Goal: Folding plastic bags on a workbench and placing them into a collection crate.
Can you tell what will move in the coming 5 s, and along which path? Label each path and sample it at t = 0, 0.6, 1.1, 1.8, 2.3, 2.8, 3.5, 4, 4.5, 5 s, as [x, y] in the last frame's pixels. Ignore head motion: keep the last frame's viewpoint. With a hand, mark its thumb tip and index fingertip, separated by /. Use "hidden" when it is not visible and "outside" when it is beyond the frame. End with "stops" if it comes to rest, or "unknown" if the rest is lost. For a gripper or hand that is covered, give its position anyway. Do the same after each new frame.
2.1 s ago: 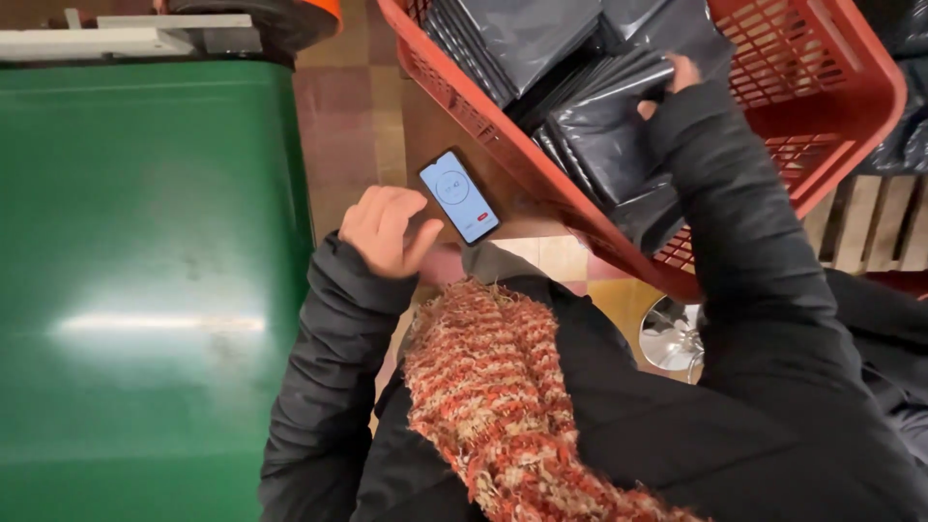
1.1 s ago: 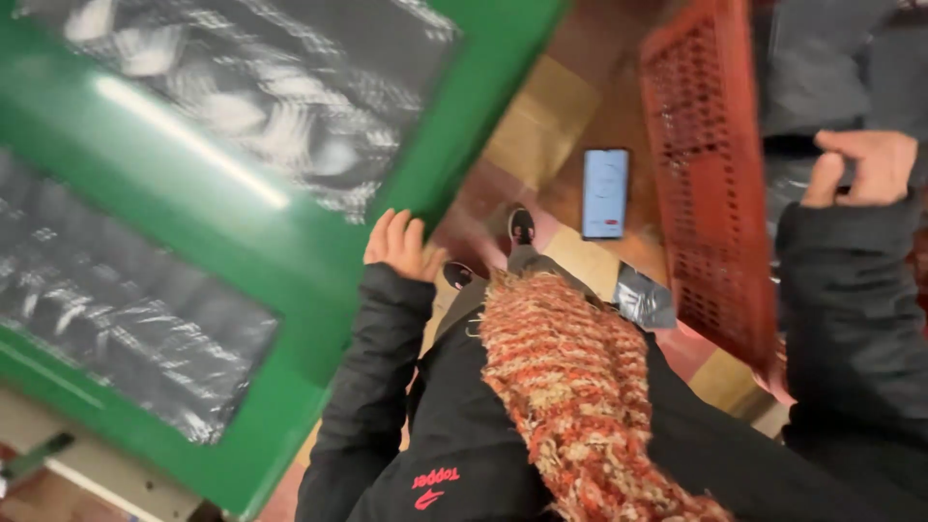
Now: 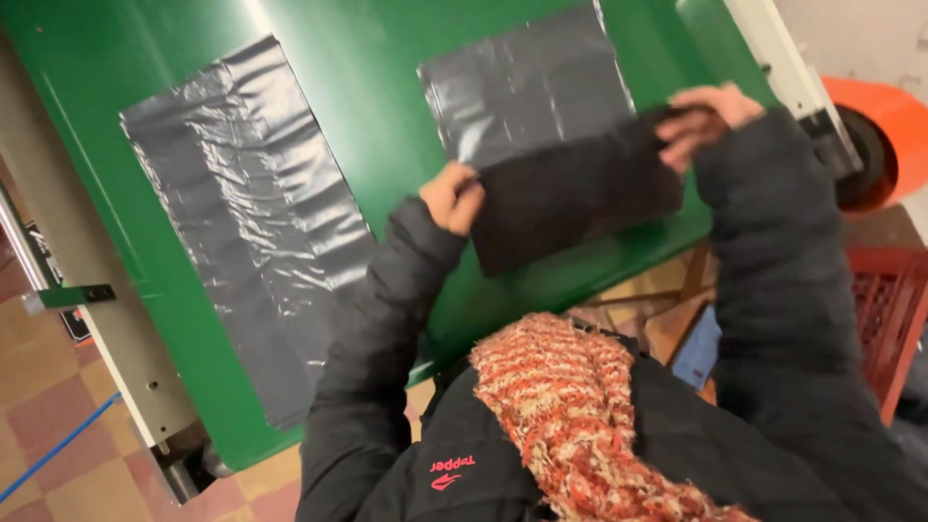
dark gray plastic bag: [551, 145] [550, 84] [545, 100] [568, 120] [568, 166] [538, 180] stops
dark gray plastic bag: [254, 225] [254, 225] [254, 225] [254, 225] [254, 225] [254, 225] [281, 255] [324, 220] [355, 208] [352, 205]
left hand: [478, 190]/[476, 179] [461, 79]/[440, 67] [419, 132]/[468, 120] [527, 204]/[521, 201] [520, 162]/[503, 171] [446, 314]/[411, 268] [383, 326]/[370, 305] [275, 249]/[268, 244] [285, 174]/[268, 166] [272, 202]/[331, 182]
right hand: [728, 97]/[681, 108] [578, 48]/[591, 4] [618, 112]/[611, 104] [548, 208]/[530, 187] [589, 184]/[581, 181] [512, 271]/[496, 239] [416, 297]/[402, 283] [461, 215]/[454, 191] [405, 142]/[402, 93] [414, 171]/[408, 165]

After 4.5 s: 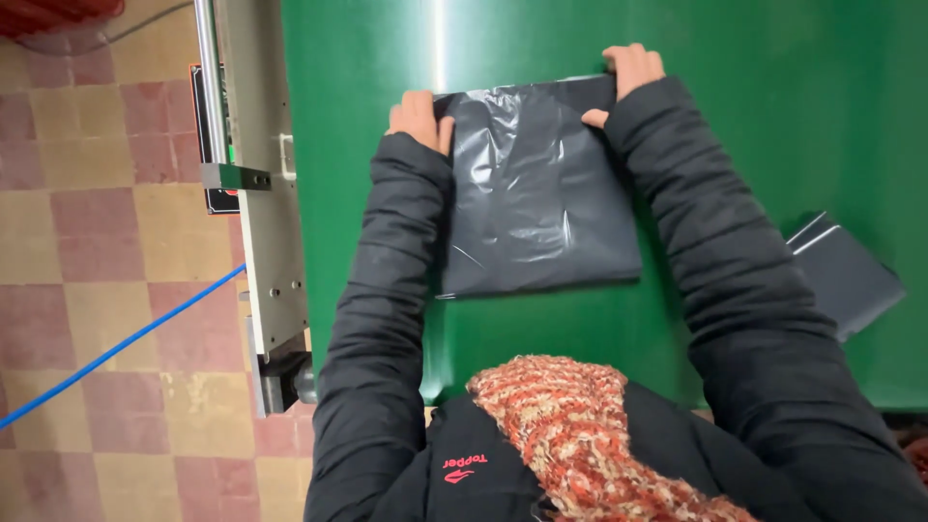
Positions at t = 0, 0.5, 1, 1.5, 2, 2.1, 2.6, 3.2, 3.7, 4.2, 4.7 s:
dark gray plastic bag: [845, 276] [845, 276] [845, 276] [845, 276] [845, 276] [845, 276] outside outside outside outside outside
dark gray plastic bag: [536, 188] [534, 184] [540, 175] [543, 197] [573, 179] [582, 170] [779, 71] [803, 79] outside outside outside
left hand: [452, 119]/[436, 105] [412, 140]/[479, 133] [475, 220]/[461, 182] [499, 256]/[493, 248] [535, 170]/[508, 152] [544, 160]/[520, 140] [714, 64]/[688, 50] [739, 77]/[728, 59] outside [923, 248]/outside [881, 237]/[894, 231]
right hand: [589, 114]/[611, 57] [601, 157]/[601, 151] [614, 201]/[606, 193] [515, 256]/[499, 239] [590, 195]/[575, 178] [595, 188]/[580, 171] [770, 94]/[842, 56] [800, 91]/[889, 14] outside outside outside

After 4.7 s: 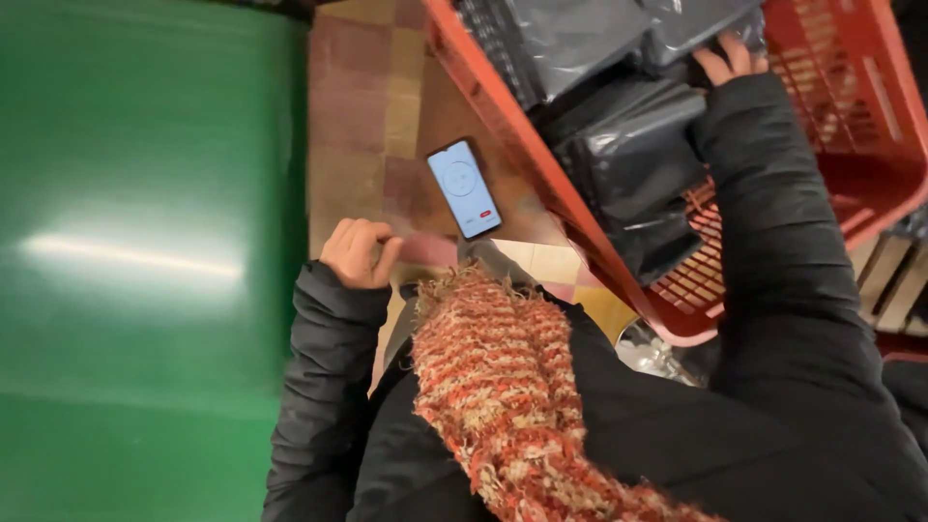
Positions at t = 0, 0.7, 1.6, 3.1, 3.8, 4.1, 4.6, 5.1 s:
dark gray plastic bag: hidden [283, 136] [191, 192] [161, 115] [226, 163] [216, 200] [174, 198] [42, 402]
left hand: [395, 234]/[386, 232] [375, 260]/[331, 227] [246, 293]/[255, 276] [190, 172]/[167, 148] [252, 161]/[290, 172] [267, 177]/[266, 190] [270, 246]/[223, 222] [220, 398]/[189, 391]
right hand: [706, 88]/[707, 53] [477, 112]/[474, 83] [481, 36]/[456, 55] [352, 75]/[335, 75] [350, 172]/[336, 165] [352, 165]/[348, 159] [301, 158]/[260, 121] [272, 359]/[217, 336]

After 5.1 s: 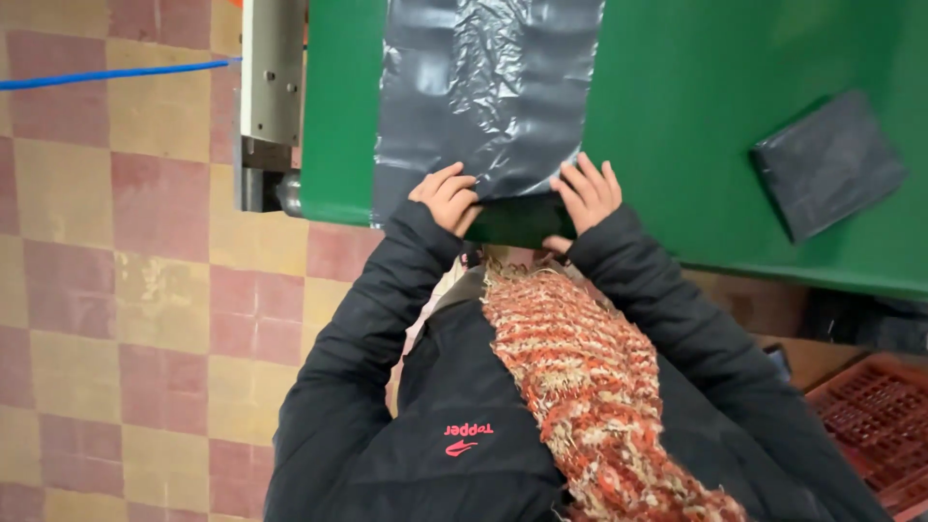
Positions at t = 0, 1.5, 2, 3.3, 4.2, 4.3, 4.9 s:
dark gray plastic bag: [826, 164] [826, 164] [826, 164] [826, 164] [879, 70] [880, 97] [881, 385]
dark gray plastic bag: [486, 101] [540, 89] [511, 152] [674, 122] [793, 77] [784, 100] [852, 356]
left hand: [473, 218]/[474, 191] [512, 86]/[534, 91] [396, 114]/[427, 106] [600, 120]/[597, 104] [710, 49]/[692, 14] [716, 67]/[725, 33] [791, 296]/[810, 287]
right hand: [549, 240]/[555, 185] [616, 52]/[627, 30] [583, 195]/[580, 192] [643, 169]/[680, 161] [779, 98]/[845, 75] unknown

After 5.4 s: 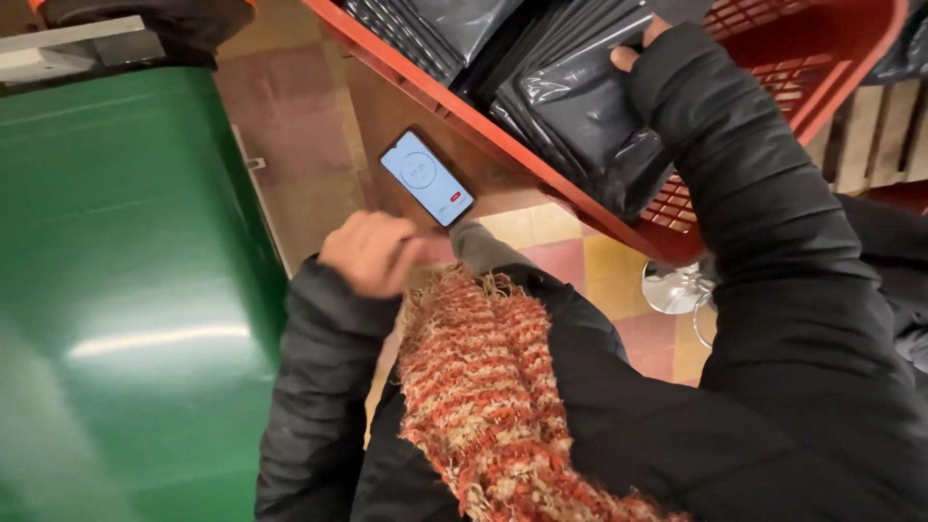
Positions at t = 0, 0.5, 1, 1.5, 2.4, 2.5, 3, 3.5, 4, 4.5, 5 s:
dark gray plastic bag: [594, 80] [449, 137] [249, 300] [249, 300] hidden hidden hidden hidden hidden hidden hidden
dark gray plastic bag: [594, 75] [444, 136] [246, 297] [246, 297] hidden hidden hidden hidden hidden hidden hidden
left hand: [419, 231]/[410, 225] [501, 167]/[484, 162] [437, 302]/[425, 291] [270, 304]/[231, 290] outside outside outside outside [33, 286]/[25, 280] [8, 269]/outside [129, 219]/[145, 212]
right hand: [611, 52]/[614, 4] [473, 99]/[470, 67] [501, 64]/[506, 9] [333, 226]/[327, 197] outside outside outside outside outside [77, 121]/[53, 127] [152, 218]/[121, 236]

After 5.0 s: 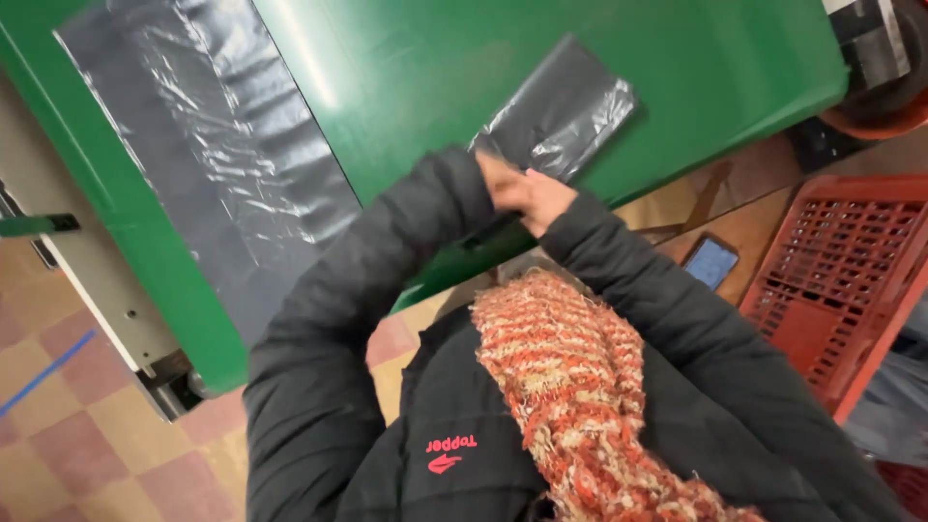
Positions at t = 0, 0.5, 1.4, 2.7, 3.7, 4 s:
dark gray plastic bag: [551, 123] [542, 111] [451, 156] stops
dark gray plastic bag: [210, 152] [210, 152] [197, 234] [306, 137] [248, 184] [335, 160]
left hand: [513, 193]/[514, 192] [507, 102]/[487, 98] [344, 278]/[316, 251] [341, 122]/[332, 97] [300, 225]/[296, 208] [387, 219]/[390, 217]
right hand: [525, 212]/[498, 195] [578, 142]/[567, 130] [398, 252]/[377, 227] [410, 74]/[410, 43] [418, 210]/[398, 188] [407, 241]/[388, 222]

